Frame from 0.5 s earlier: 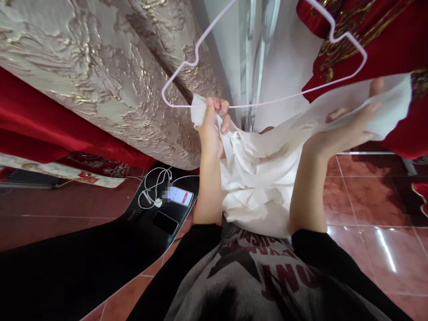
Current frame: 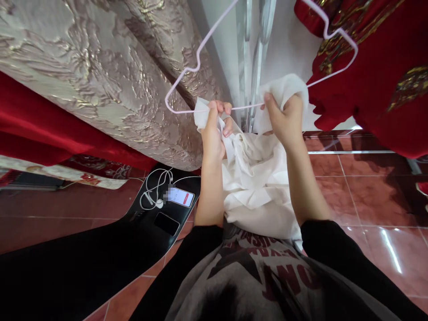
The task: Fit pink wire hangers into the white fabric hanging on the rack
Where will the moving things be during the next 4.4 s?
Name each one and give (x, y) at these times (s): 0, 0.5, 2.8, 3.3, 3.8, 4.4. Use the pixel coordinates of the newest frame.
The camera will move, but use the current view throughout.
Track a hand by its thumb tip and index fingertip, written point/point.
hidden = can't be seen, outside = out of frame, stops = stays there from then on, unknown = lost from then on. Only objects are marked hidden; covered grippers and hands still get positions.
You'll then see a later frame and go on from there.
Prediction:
pink wire hanger: (261, 104) (282, 99) (282, 95) (272, 95) (263, 99) (267, 105)
white sleeveless dress: (255, 174) (255, 175) (264, 166) (263, 167) (260, 170) (258, 172)
left hand: (217, 95)/(223, 115) (184, 124)/(180, 122) (197, 65)/(195, 84) (213, 58)/(197, 84) unknown

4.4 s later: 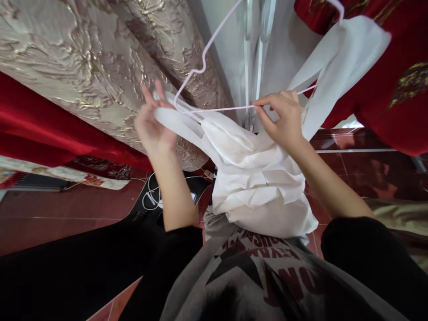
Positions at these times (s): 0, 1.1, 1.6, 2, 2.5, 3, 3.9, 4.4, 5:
pink wire hanger: (267, 103) (245, 110) (260, 109) (260, 106) (275, 109) (275, 107) (282, 93) (280, 97) (273, 89)
left hand: (160, 106)/(148, 90) (203, 102)/(209, 115) (207, 104)/(214, 114) (210, 104)/(215, 115) (178, 124)/(166, 111) unknown
right hand: (256, 109)/(253, 109) (303, 105)/(300, 117) (426, 18)/outside (304, 96)/(292, 91) (278, 103)/(283, 100) (275, 104)/(277, 98) unknown

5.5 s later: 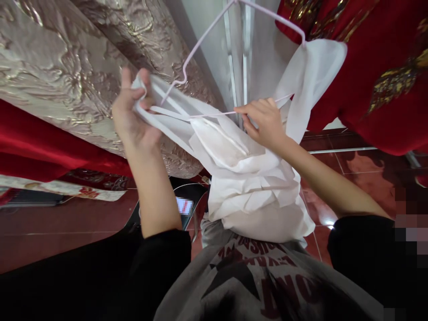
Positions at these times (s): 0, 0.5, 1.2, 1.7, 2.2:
pink wire hanger: (249, 110) (236, 111) (236, 116) (240, 116) (253, 111)
left hand: (147, 94)/(131, 76) (182, 105)/(200, 115) (188, 110)/(201, 125) (179, 104)/(198, 123) (200, 107)/(210, 124)
right hand: (245, 116)/(235, 112) (254, 111)/(251, 95) (298, 108)/(294, 115) (370, 36)/(362, 22) unknown

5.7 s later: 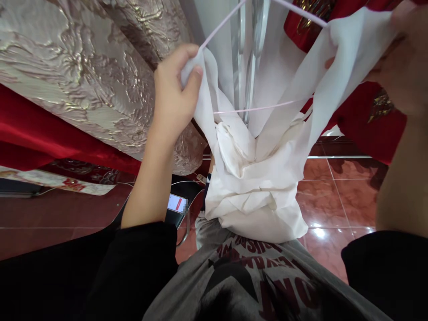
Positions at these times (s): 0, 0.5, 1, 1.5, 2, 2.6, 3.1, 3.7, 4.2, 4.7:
pink wire hanger: (271, 106) (261, 105) (263, 102) (235, 111) (241, 118) (244, 118) (249, 117) (261, 119) (267, 117) (273, 103)
white sleeveless dress: (257, 174) (254, 172) (253, 176) (251, 178) (258, 179) (256, 179) (257, 179) (249, 186) (242, 181) (250, 179)
left hand: (197, 77)/(208, 61) (198, 82)/(207, 60) (193, 78)/(173, 37) (191, 115)/(194, 105) (211, 106)/(221, 118) (213, 107)/(221, 119) (212, 108)/(220, 119) (228, 122)/(227, 123) (156, 93)/(143, 62) (197, 71)/(193, 66)
right hand: (380, 17)/(367, 56) (324, 63)/(320, 79) (248, 106)/(245, 100) (244, 119)/(239, 114) (292, 122)/(317, 105) (304, 106)/(298, 116) (389, 63)/(389, 47) (271, 110)/(268, 110) (271, 111)/(270, 111) (293, 105)/(291, 99)

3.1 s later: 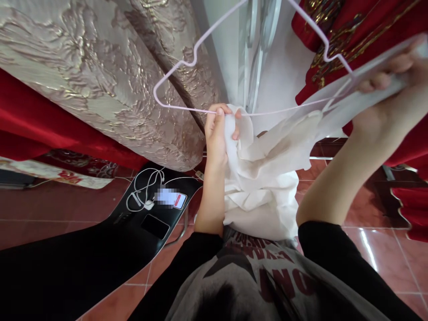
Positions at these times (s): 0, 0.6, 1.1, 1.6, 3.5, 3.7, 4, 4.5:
pink wire hanger: (255, 114) (268, 116) (274, 115) (282, 100) (267, 99) (273, 101) (277, 103) (265, 103)
white sleeveless dress: (261, 177) (253, 183) (246, 178) (255, 176) (257, 174) (260, 176) stops
left hand: (219, 103)/(226, 115) (235, 118)/(233, 119) (163, 85)/(151, 51) (207, 64)/(203, 57) (217, 95)/(201, 53) (198, 82)/(176, 37) (159, 99)/(137, 76) (213, 101)/(206, 85)
right hand: (399, 65)/(401, 48) (279, 108)/(275, 107) (279, 109)/(276, 109) (301, 103)/(299, 97) (252, 109)/(249, 102) (259, 109)/(258, 111) (263, 110)/(257, 110) (261, 117)/(255, 109)

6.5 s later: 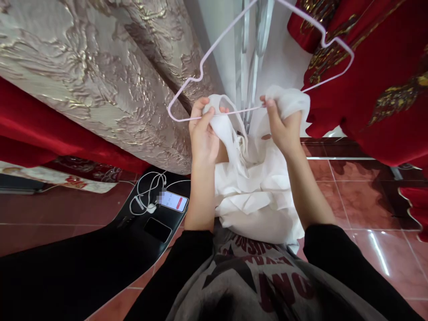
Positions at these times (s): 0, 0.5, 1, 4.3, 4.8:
pink wire hanger: (261, 107) (275, 106) (275, 109) (281, 105) (281, 103)
left hand: (215, 106)/(208, 104) (173, 125)/(156, 104) unknown

